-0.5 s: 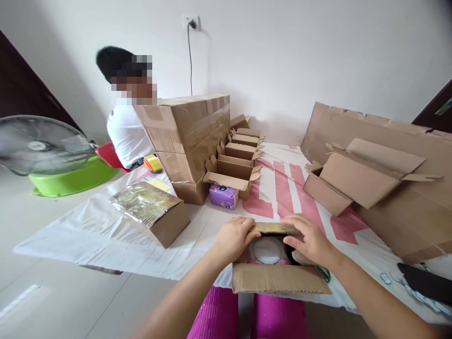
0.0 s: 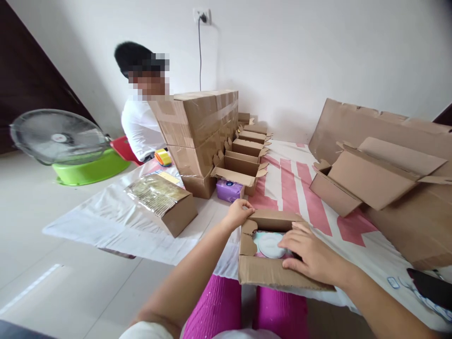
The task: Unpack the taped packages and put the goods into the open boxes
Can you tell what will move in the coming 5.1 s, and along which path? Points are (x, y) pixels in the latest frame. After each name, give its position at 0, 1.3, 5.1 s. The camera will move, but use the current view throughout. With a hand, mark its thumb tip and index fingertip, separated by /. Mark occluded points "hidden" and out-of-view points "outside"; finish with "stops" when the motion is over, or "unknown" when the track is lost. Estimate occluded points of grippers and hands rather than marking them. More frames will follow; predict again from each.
left hand: (253, 210)/(251, 212) (234, 239)/(234, 232) unknown
right hand: (283, 259)/(279, 251) (312, 244)/(312, 230) unknown

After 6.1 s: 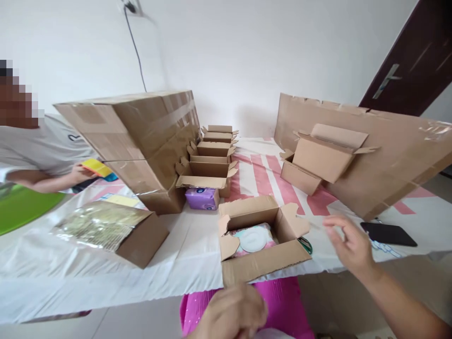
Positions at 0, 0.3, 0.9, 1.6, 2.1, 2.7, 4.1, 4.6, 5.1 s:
small cardboard box with tabbed flaps: (260, 242) (250, 241) (258, 239) (242, 232) (197, 216) (195, 210) stops
pink and teal wet wipes pack: (253, 240) (253, 240) (247, 241) (243, 237) (278, 227) (266, 242) (259, 249) (196, 253) (198, 249)
right hand: (327, 226)/(324, 222) (269, 242)/(270, 217) (260, 253)/(254, 232) (266, 243)/(254, 222) (289, 233)/(293, 215) (284, 251)/(293, 212) (276, 269)/(261, 230) unknown

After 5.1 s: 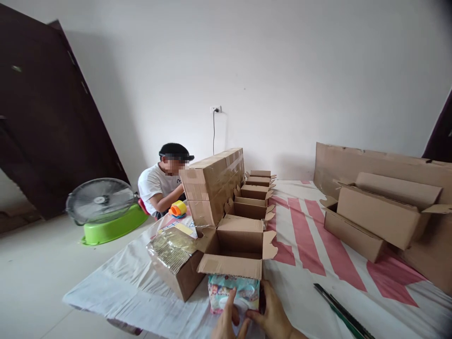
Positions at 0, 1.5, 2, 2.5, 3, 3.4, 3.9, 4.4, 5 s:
small cardboard box with tabbed flaps: (238, 248) (238, 248) (238, 248) (256, 219) (253, 209) stops
pink and teal wet wipes pack: (234, 294) (251, 273) (249, 270) (252, 246) (246, 229) stops
cardboard box with shiny yellow tape: (177, 260) (177, 260) (177, 260) (177, 260) (177, 260) (177, 260) (179, 260) (267, 277) (274, 276)
left hand: (243, 315)/(235, 292) (230, 247)/(230, 240) (251, 293)/(254, 281) (252, 257)/(262, 246) (248, 246)/(252, 230) (254, 282)/(255, 261) (156, 234)/(157, 236) (237, 281)/(235, 270) (245, 273)/(250, 264)
right hand: (248, 313)/(253, 281) (265, 281)/(266, 270) (266, 280)/(266, 271) (270, 278)/(272, 270) (268, 279)/(268, 270) (268, 279)/(268, 272) (264, 280)/(265, 275) (295, 267)/(289, 270) (347, 315)/(348, 309)

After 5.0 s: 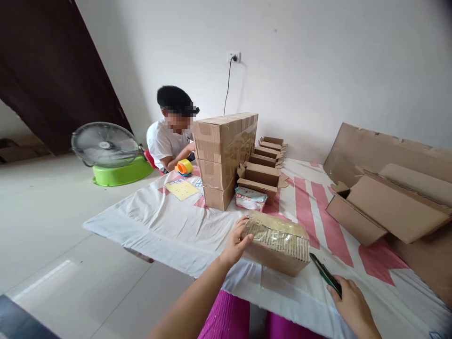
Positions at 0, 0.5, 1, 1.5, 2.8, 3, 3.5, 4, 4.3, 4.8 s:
cardboard box with shiny yellow tape: (276, 243) (275, 245) (276, 244) (275, 243) (294, 246) (293, 243) (294, 240) (296, 244) (294, 242) (298, 247)
green utility knife: (328, 277) (279, 227) (277, 227) (329, 246) hidden hidden (349, 303) stops
left hand: (253, 236)/(256, 230) (246, 228)/(254, 226) (247, 227)/(253, 232) (247, 228)/(254, 231) (265, 274)/(276, 256) (265, 277)/(276, 257) (266, 277)/(278, 259) (266, 278)/(278, 261) (264, 276)/(278, 260) (258, 270)/(267, 261)
right hand: (332, 282)/(333, 277) (288, 232)/(280, 219) (294, 226)/(276, 226) (345, 252)/(333, 242) (291, 281)/(286, 251) (289, 270)/(286, 245) (300, 248)/(306, 226) (308, 240)/(315, 224) (304, 230)/(306, 213) (296, 227)/(301, 227)

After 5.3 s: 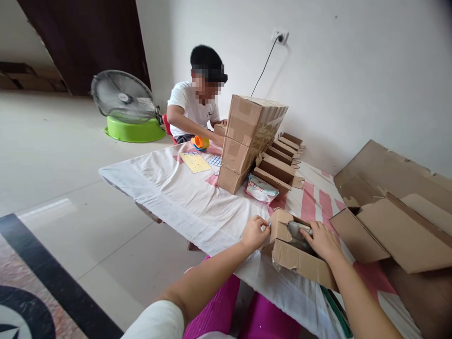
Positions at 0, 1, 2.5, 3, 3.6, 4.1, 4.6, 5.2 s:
cardboard box with shiny yellow tape: (298, 246) (313, 244) (313, 244) (313, 244) (312, 255) (309, 255) (297, 243) (297, 247)
small blue and white sticker: (269, 224) (319, 279) outside outside hidden hidden hidden hidden
left hand: (266, 227)/(268, 229) (279, 263)/(286, 262) (261, 244)/(254, 237) (262, 243)/(256, 239) (305, 313)/(310, 271) (283, 262)/(289, 222) (270, 255)/(285, 214) (270, 250)/(280, 215)
right hand: (303, 229)/(307, 228) (314, 277)/(313, 287) outside (351, 282)/(359, 268) (294, 277)/(288, 273) (285, 283)/(286, 276) (302, 270)/(314, 232) (308, 246)/(310, 242)

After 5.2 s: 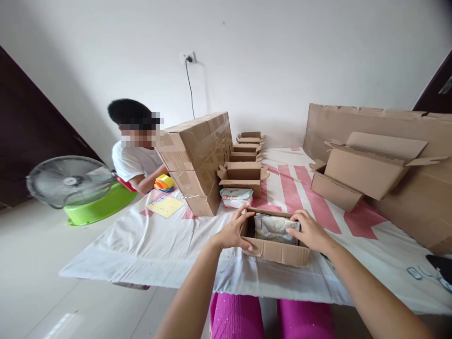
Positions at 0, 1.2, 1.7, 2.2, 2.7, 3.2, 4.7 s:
cardboard box with shiny yellow tape: (276, 236) (275, 244) (230, 216) stops
white plastic pouch: (276, 229) (359, 226) (335, 255) (310, 292) (303, 285) (284, 179) (229, 247)
left hand: (254, 253)/(255, 214) (247, 264)/(237, 257) (203, 232)/(206, 221) (286, 300)/(272, 251) (275, 286)/(267, 252) (269, 178)/(267, 177) (221, 259)/(206, 251)
right hand: (289, 228)/(290, 222) (382, 235)/(382, 234) (355, 248)/(355, 247) (320, 264)/(318, 261) (306, 288)/(297, 269) (286, 185)/(286, 185) (252, 256)/(249, 249)

